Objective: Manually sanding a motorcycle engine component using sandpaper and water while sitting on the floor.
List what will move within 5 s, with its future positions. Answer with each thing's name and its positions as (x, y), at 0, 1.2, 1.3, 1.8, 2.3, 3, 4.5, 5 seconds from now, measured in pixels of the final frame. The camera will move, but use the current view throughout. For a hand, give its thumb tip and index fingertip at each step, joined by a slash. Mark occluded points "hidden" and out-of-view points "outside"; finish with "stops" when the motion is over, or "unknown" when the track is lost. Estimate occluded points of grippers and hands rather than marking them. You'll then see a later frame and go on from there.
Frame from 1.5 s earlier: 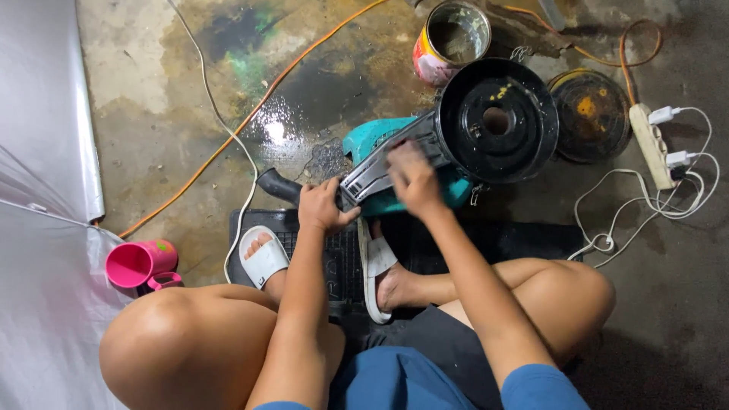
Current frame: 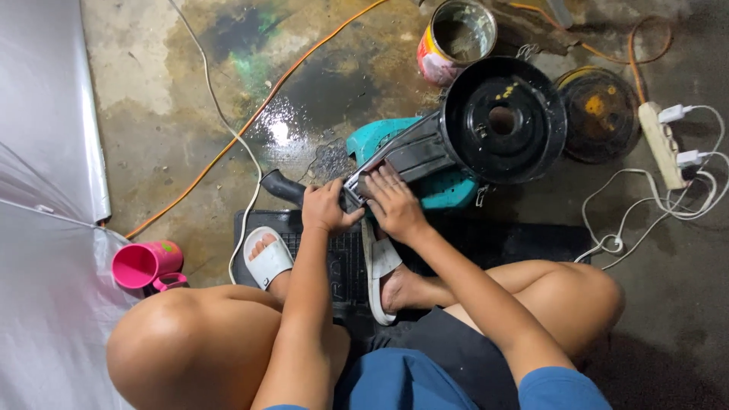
reddish-brown sandpaper: (375, 170) (362, 172) (400, 142) (413, 136) (368, 164) (386, 151) (392, 170) (406, 155)
right hand: (367, 200)/(365, 179) (362, 200)/(354, 183) (394, 164)/(386, 151) (406, 155)/(406, 133) (364, 192)/(358, 173) (376, 172)/(381, 149) (365, 217)/(369, 181) (381, 185)/(389, 154)

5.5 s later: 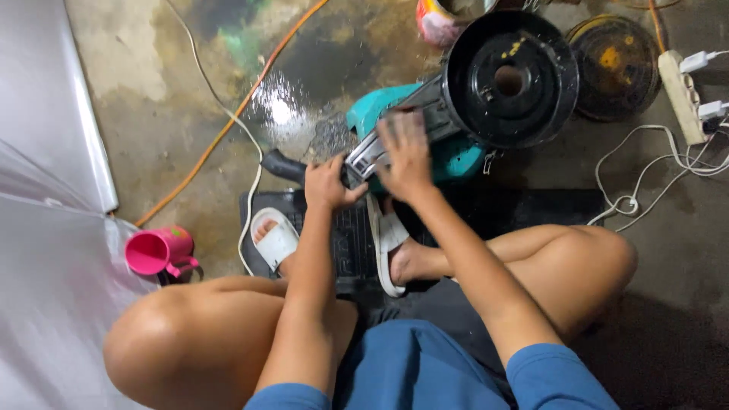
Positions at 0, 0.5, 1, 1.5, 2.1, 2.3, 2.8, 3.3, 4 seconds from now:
reddish-brown sandpaper: (399, 117) (376, 150) (371, 158) (343, 159) (349, 162) (333, 153) (337, 160) (351, 170) (343, 166)
black metal air cleaner housing with duct and hose: (451, 107) (459, 103) (455, 102) (460, 101) (460, 91) (462, 102) (465, 100) (465, 101) (455, 96)
left hand: (367, 188)/(345, 155) (335, 171)/(305, 143) (325, 161)/(287, 147) (309, 165)/(297, 151) (282, 160)/(301, 153) (287, 164)/(297, 160) (279, 157)/(290, 158) (279, 161)/(296, 163) (280, 165)/(296, 161)
right hand: (371, 163)/(379, 121) (355, 204)/(356, 164) (345, 208)/(354, 167) (324, 205)/(334, 163) (334, 229)/(340, 176) (313, 202)/(324, 158) (318, 214)/(325, 165) (330, 233)/(338, 181) (328, 223)/(333, 175)

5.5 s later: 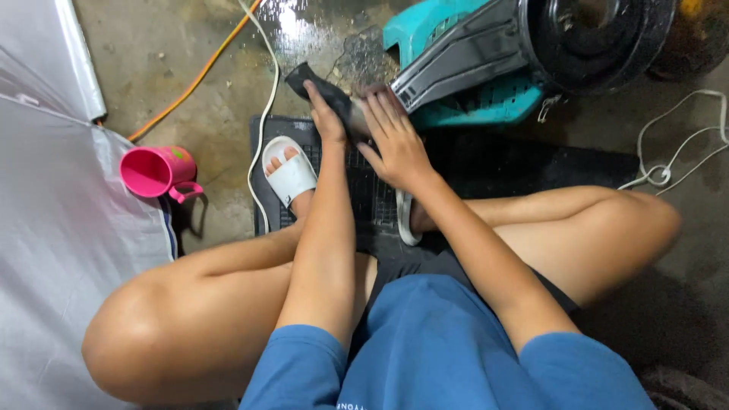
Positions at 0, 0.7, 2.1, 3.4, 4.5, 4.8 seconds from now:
reddish-brown sandpaper: (377, 97) (371, 93) (535, 111) (576, 135) (412, 60) (398, 51)
black metal air cleaner housing with duct and hose: (522, 34) (524, 40) (511, 41) (486, 39) (479, 35) (480, 33)
left hand: (312, 73)/(323, 77) (309, 74)/(316, 77) (349, 88)/(315, 60) (456, 99)/(458, 41) (381, 120)/(360, 72) (376, 119)/(356, 84)
right hand: (357, 145)/(363, 104) (347, 140)/(357, 97) (520, 122)/(518, 124) (572, 147)/(565, 152) (366, 127)/(391, 70) (363, 125)/(375, 65)

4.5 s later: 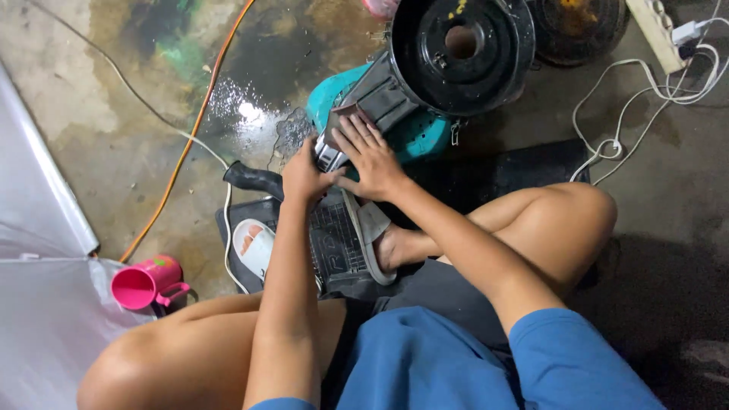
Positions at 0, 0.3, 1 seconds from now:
reddish-brown sandpaper: (347, 117) (333, 115) (346, 106)
right hand: (329, 182)/(333, 130) (324, 181)/(318, 131) (338, 166)/(330, 122)

